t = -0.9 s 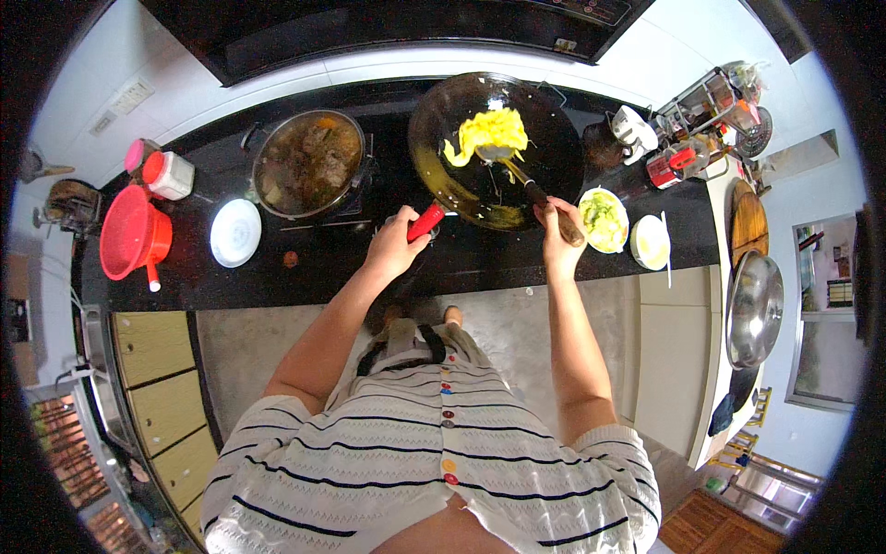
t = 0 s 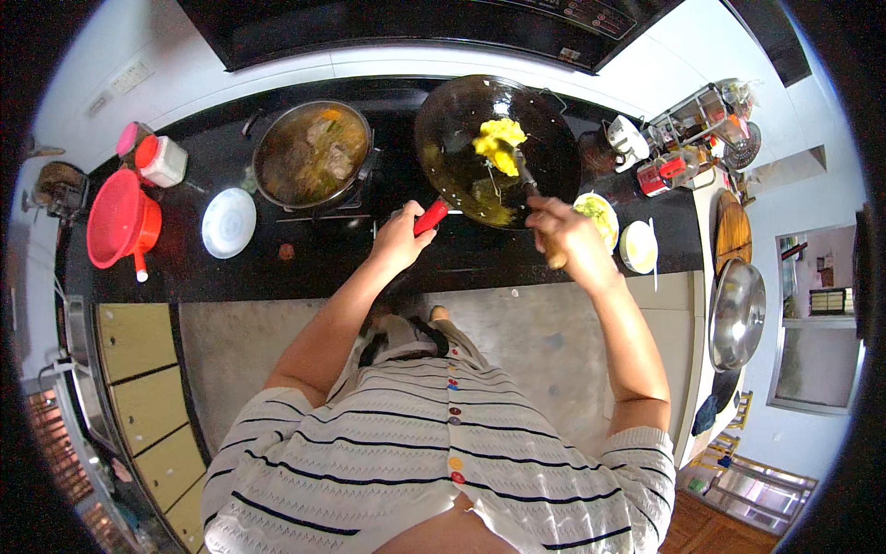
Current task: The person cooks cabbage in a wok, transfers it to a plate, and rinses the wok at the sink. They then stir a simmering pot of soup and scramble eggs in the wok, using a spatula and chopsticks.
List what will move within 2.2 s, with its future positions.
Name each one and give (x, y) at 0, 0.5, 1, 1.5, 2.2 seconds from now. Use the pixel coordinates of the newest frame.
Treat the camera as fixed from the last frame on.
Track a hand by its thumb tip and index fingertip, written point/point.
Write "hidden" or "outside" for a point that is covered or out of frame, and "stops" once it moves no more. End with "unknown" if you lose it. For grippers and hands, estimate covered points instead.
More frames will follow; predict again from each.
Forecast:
metal spatula with wooden handle: (530, 191) (548, 173) (561, 212) (570, 201) (558, 161)
yellow scrambled eggs: (498, 144) (481, 159) (491, 154) stops
right hand: (548, 242)/(537, 225) (574, 217)/(574, 203) (598, 222)/(594, 219) (615, 219)/(612, 216) (597, 177)/(594, 170)

